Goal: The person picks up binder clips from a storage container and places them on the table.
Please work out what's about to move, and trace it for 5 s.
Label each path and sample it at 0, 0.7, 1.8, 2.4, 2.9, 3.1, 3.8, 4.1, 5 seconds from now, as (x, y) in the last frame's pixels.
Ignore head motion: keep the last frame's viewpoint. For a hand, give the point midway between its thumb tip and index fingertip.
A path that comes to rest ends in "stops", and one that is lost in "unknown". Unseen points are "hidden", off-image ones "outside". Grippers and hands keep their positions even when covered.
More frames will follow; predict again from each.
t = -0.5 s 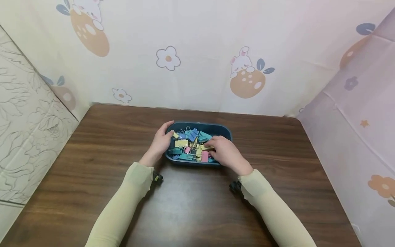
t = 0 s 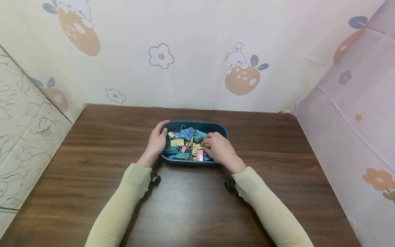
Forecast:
large yellow binder clip: (201, 146) (204, 142) (240, 145) (243, 146) stops
large pink binder clip: (199, 155) (199, 155) (199, 155) (199, 155) (199, 155) (199, 155) (203, 154) (205, 153) (253, 140)
right hand: (208, 149) (208, 142) (247, 145) (243, 139) (214, 148) (208, 151) (208, 154) (210, 149) (263, 135)

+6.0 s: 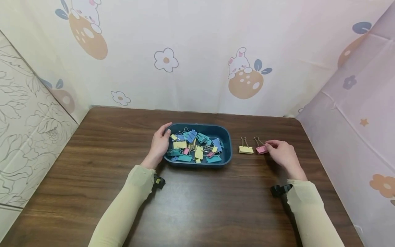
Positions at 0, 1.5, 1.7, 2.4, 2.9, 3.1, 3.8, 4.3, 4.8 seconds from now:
large yellow binder clip: (199, 152) (199, 152) (199, 152) (199, 153) (198, 151) (196, 149) (203, 142) (213, 146) (213, 151)
right hand: (273, 144) (205, 150) (202, 152) (200, 153) (202, 151) (201, 148) (209, 145) (217, 147) (218, 152)

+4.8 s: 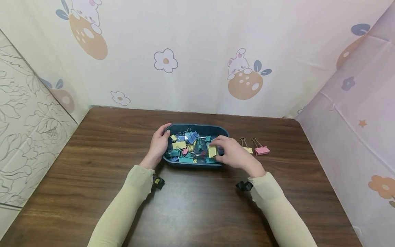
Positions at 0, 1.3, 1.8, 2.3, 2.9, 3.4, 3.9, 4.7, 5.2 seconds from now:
large yellow binder clip: (212, 152) (276, 144) (274, 148) stops
small teal binder clip: hidden hidden hidden hidden hidden hidden (190, 156) (192, 152) (216, 141)
right hand: (218, 152) (284, 144) (280, 149) (273, 142) (227, 148) (199, 159) (194, 161) (202, 151) (230, 141)

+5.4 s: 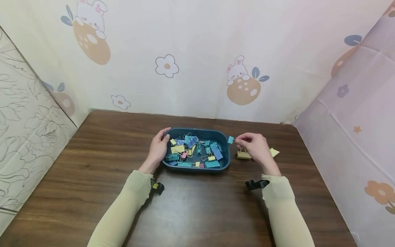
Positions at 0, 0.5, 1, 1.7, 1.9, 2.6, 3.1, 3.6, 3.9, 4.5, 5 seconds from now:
small teal binder clip: (231, 140) (247, 145) (248, 147) hidden hidden (248, 146) stops
large teal binder clip: (185, 165) (185, 165) (185, 165) (185, 165) (185, 165) (185, 165) (185, 164) (193, 162) (201, 160) (208, 161) (232, 145)
right hand: (243, 141) (259, 145) (261, 145) (245, 141) (230, 143) (192, 163) (192, 163) (201, 157) (209, 154) (216, 153) (243, 140)

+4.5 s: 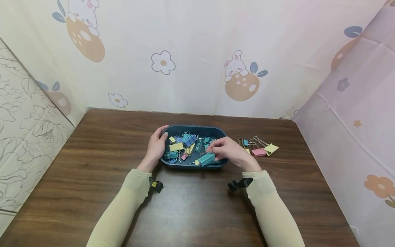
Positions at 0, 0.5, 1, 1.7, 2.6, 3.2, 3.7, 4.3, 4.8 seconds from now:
large teal binder clip: (207, 159) (231, 142) (237, 143) (236, 148) stops
large teal binder clip: (199, 146) (199, 146) (199, 146) (199, 146) (199, 146) (200, 145) (209, 141) (237, 138) (245, 145)
right hand: (214, 151) (241, 137) (249, 139) (249, 142) (208, 142) (203, 146) (209, 141) (242, 135) (250, 145)

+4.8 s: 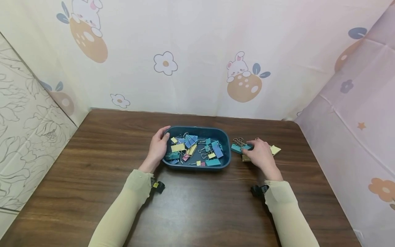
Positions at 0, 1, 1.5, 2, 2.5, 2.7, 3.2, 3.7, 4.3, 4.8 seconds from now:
large yellow binder clip: (193, 149) (193, 149) (193, 149) (191, 150) (192, 149) (195, 148) (203, 145) (219, 143) (249, 153) (249, 166)
right hand: (252, 146) (238, 138) (203, 151) (196, 153) (197, 152) (200, 151) (207, 144) (224, 141) (256, 154) (255, 171)

